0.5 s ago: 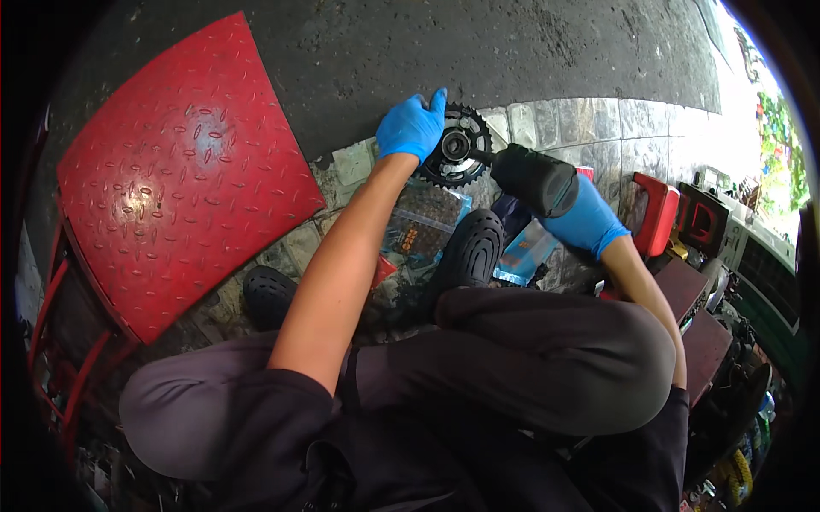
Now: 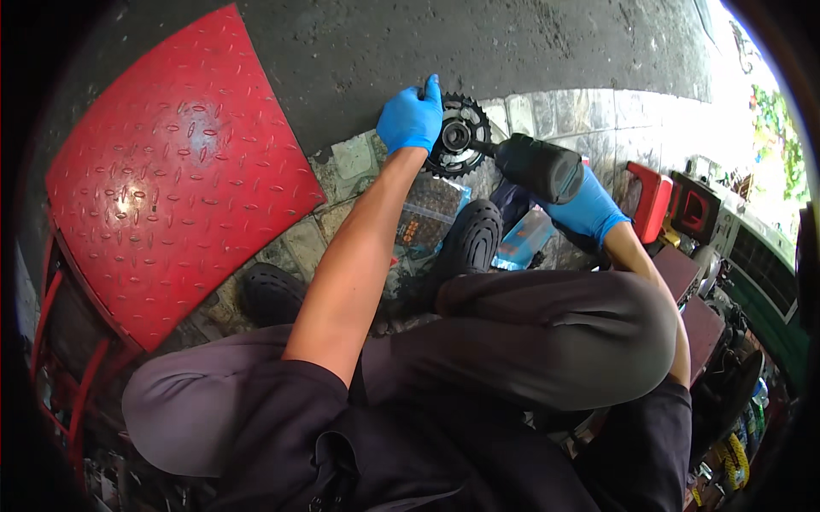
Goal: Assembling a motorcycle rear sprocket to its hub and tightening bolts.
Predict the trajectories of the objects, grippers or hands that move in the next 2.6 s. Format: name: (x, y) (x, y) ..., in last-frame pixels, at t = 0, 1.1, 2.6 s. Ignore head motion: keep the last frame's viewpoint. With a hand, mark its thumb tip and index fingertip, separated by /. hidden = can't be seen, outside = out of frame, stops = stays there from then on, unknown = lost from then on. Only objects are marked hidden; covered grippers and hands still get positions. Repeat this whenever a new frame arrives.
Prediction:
black cordless impact wrench: (538, 168) (517, 188) (511, 186)
left hand: (439, 85)/(423, 109) (446, 100)/(426, 119) (451, 159)/(451, 146)
right hand: (539, 191)/(535, 181) (523, 207)/(520, 190) (517, 209)/(516, 197)

